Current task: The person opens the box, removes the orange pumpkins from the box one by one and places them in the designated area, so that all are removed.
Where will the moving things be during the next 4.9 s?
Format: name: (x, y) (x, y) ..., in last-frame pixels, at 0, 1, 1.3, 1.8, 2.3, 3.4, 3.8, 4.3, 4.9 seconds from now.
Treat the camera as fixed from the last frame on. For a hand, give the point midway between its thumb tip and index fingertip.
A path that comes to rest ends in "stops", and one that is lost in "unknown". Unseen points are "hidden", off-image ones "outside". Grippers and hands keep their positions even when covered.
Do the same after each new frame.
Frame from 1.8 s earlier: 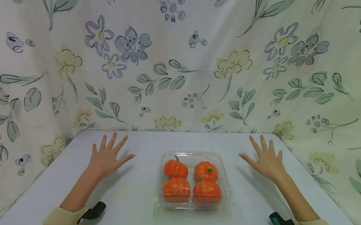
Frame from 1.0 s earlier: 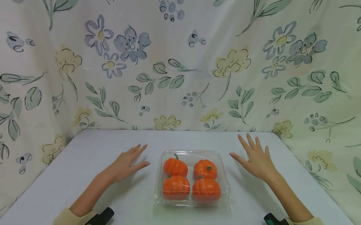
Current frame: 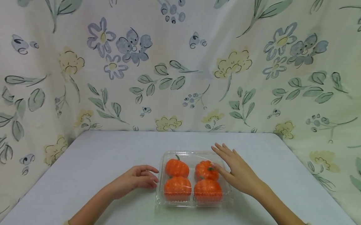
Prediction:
left hand: (156, 177) (156, 192) (156, 194) (157, 197) (157, 198) (157, 198) (157, 199) (157, 194) (159, 181)
right hand: (211, 158) (177, 178) (171, 185) (169, 187) (169, 188) unknown

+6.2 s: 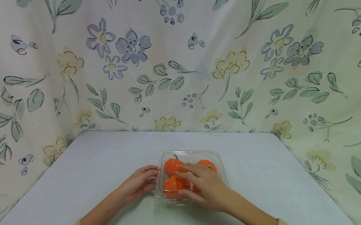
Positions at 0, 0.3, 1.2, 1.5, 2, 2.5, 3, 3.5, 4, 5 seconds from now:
right hand: (177, 185) (188, 182) (226, 175) (234, 181) (236, 193) (234, 196) (234, 195) (233, 197) (233, 198) (232, 195)

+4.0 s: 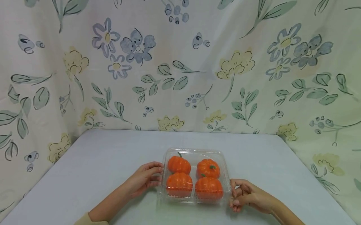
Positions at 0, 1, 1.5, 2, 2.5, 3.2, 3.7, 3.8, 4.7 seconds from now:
clear plastic clamshell box: (195, 176) (194, 176) (194, 176) (194, 175) (194, 175) (194, 174) (194, 172) (194, 170) (194, 165)
right hand: (236, 201) (236, 197) (236, 191) (236, 184) (234, 175) (233, 163) (231, 154) (231, 152) (225, 138)

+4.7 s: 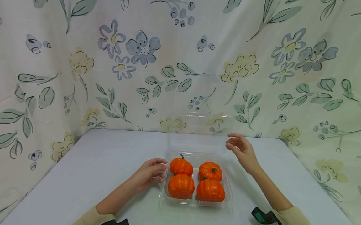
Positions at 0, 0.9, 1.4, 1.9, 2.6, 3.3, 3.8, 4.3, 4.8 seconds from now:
right hand: (228, 141) (223, 139) (222, 144) (221, 147) (224, 146) (223, 151) (221, 156) (216, 165) (211, 172)

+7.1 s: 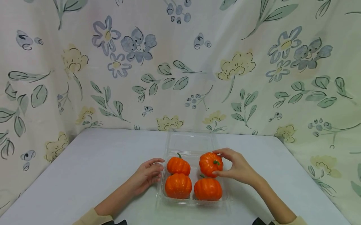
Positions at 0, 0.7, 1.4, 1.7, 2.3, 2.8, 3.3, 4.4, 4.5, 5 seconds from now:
small orange pumpkin: (211, 164) (216, 159) (220, 157) (222, 157) (224, 157) (225, 156) (227, 155) (237, 146) (238, 146) (239, 149)
right hand: (213, 165) (218, 159) (223, 155) (225, 155) (227, 154) (227, 154) (228, 153) (239, 144) (240, 144) (240, 147)

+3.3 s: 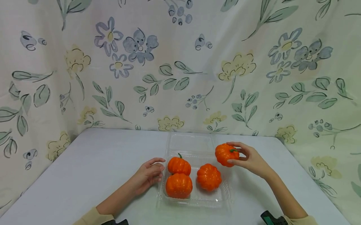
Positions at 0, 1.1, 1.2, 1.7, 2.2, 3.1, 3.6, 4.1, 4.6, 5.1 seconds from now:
small orange pumpkin: (227, 155) (238, 146) (239, 147) (239, 150) (238, 153) stops
right hand: (228, 153) (240, 144) (240, 144) (240, 147) (239, 150) (239, 150) (241, 148) (238, 146) (231, 146) (219, 152)

